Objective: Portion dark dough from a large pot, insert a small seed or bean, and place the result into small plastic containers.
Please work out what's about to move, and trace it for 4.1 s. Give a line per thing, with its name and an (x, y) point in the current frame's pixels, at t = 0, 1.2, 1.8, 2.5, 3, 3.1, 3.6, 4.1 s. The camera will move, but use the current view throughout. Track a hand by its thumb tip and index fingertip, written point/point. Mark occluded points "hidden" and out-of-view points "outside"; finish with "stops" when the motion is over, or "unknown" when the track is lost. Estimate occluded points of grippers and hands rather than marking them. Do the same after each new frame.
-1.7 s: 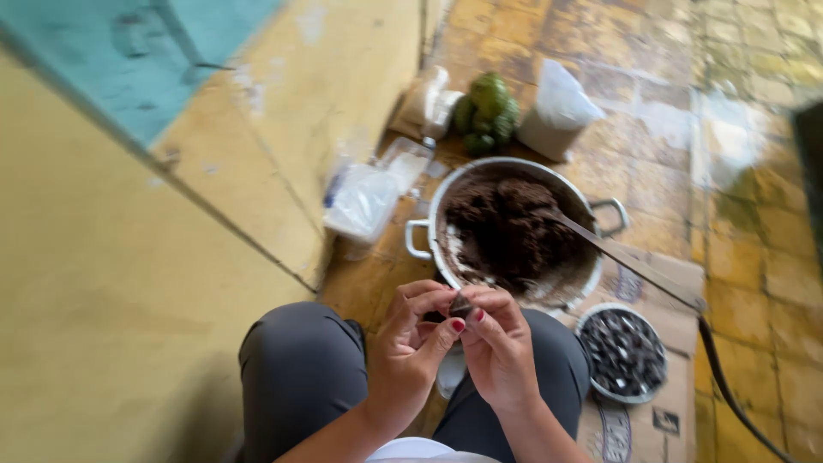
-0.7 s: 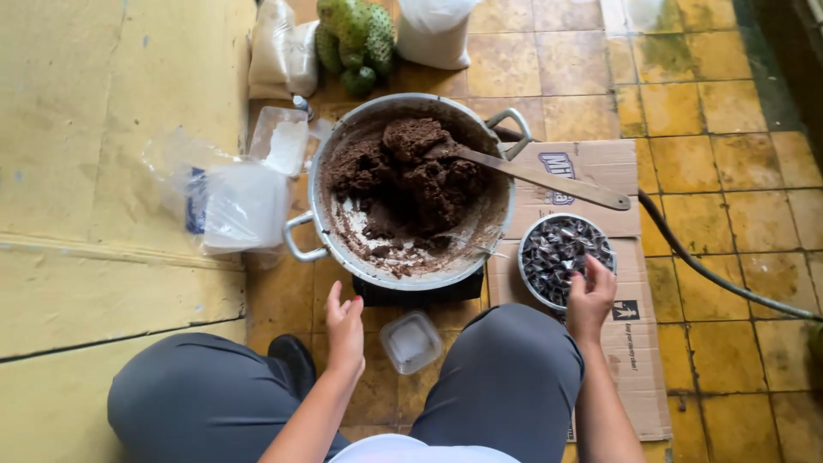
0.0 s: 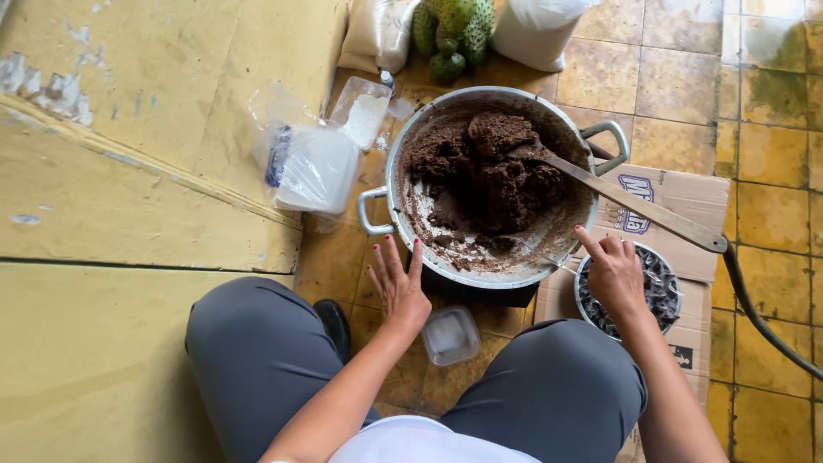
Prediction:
left hand: (412, 294)/(420, 242) (408, 283)/(420, 252) (443, 236)/(435, 213) (413, 214)/(407, 185) (392, 230)/(397, 229) (397, 230)/(399, 239) (410, 226)/(404, 215) (416, 281)/(432, 285)
right hand: (601, 261)/(578, 231) (619, 261)/(610, 242) (520, 235)/(509, 214) (487, 332)/(489, 301) (464, 329)/(485, 321) (463, 331)/(485, 325) (472, 326)/(479, 318) (470, 328)/(479, 331)

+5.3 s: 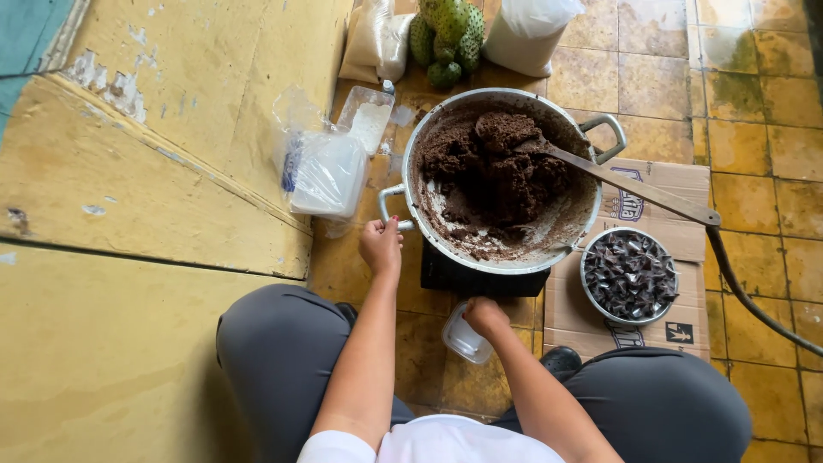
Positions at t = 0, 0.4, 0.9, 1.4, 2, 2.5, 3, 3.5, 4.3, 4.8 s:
small metal spoon: (570, 247) (570, 247) (570, 247) (570, 247) (570, 247) (537, 224) (505, 202) (474, 179) (467, 175) (469, 184)
clear plastic wrapper square: hidden hidden hidden (455, 288) (458, 280) (414, 167) (394, 137) (392, 135) (395, 133) (389, 138)
left hand: (395, 219)/(390, 225) (385, 225)/(386, 223) (427, 271)/(427, 279) (454, 292)/(450, 280) (439, 281)/(457, 266) (395, 178)/(407, 165) (382, 159)/(387, 135) (382, 156)/(388, 135) (385, 153)/(391, 137) (376, 154)/(384, 135)
right hand: (464, 315)/(473, 320) (464, 306)/(468, 316) (460, 300)/(459, 306) (453, 296)/(456, 303) (459, 333)/(458, 324) (552, 236)/(559, 232) (526, 209)/(522, 207) (489, 202)/(484, 188) (482, 196)/(476, 184) (485, 202)/(477, 192)

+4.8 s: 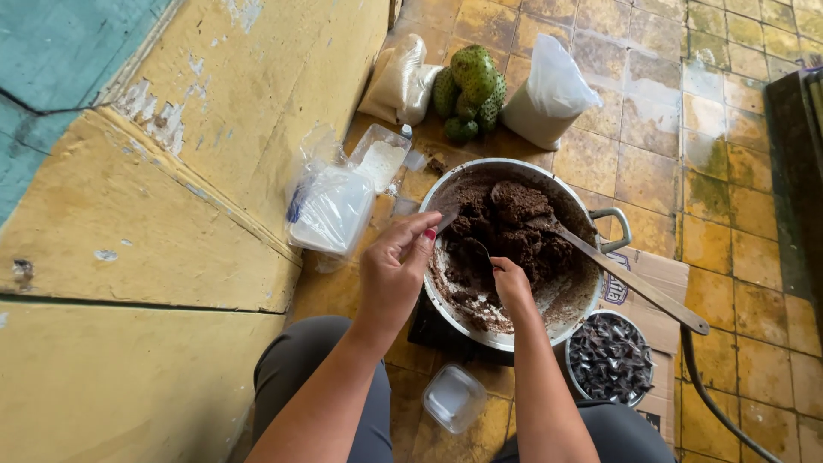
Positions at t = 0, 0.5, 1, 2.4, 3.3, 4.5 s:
small metal spoon: (486, 255) (481, 266) (491, 270) (494, 273) (569, 266) (532, 259)
clear plastic wrapper square: (445, 221) (448, 221) (453, 220) (449, 233) (483, 239) (495, 242)
small portion of dark dough: hidden hidden hidden (481, 262) (561, 240) (504, 241)
left hand: (429, 234)/(440, 216) (431, 237)/(443, 219) (436, 234)/(447, 219) (437, 234)/(452, 229) (467, 250)/(482, 228) (495, 259)/(483, 223)
right hand: (499, 276)/(491, 262) (494, 285)/(488, 272) (499, 287)/(493, 276) (505, 290)/(496, 280) (578, 295)/(569, 276) (549, 292)/(543, 273)

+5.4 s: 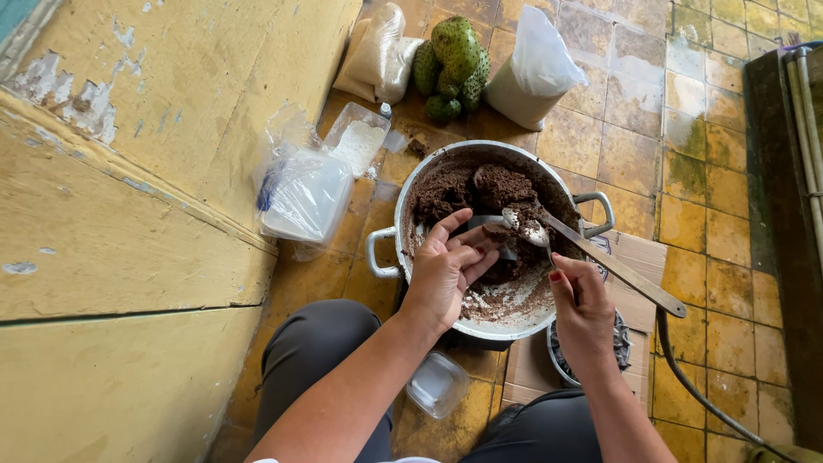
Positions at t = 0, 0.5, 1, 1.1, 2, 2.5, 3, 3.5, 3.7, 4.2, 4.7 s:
small metal spoon: (544, 242) (550, 251) (557, 249) (558, 250) hidden hidden hidden hidden (583, 311) stops
clear plastic wrapper square: (490, 234) (495, 234) (495, 234) (491, 232) (504, 284) (508, 276) (502, 279) (492, 276) (489, 277) (482, 275) (482, 273)
small portion of dark dough: (495, 233) (496, 235) (492, 234) (489, 232) (506, 288) (510, 276) (505, 280) (496, 277) (493, 277) (483, 277) (483, 276)
left hand: (480, 252)/(470, 215) (485, 258)/(483, 215) (481, 257)/(478, 214) (479, 256)/(476, 213) (492, 286)/(497, 256) (493, 276)/(493, 239) (488, 271)/(489, 238) (481, 269)/(482, 247) (477, 271)/(476, 250) (470, 267)/(467, 251) (471, 265)/(470, 251)
right hand: (554, 273)/(553, 254) (561, 274)/(559, 257) (570, 279)/(570, 260) (571, 283)/(568, 264) (531, 280)/(516, 269) (521, 286)/(517, 272) (519, 288)/(509, 265) (506, 292)/(495, 271) (501, 291)/(490, 272) stops

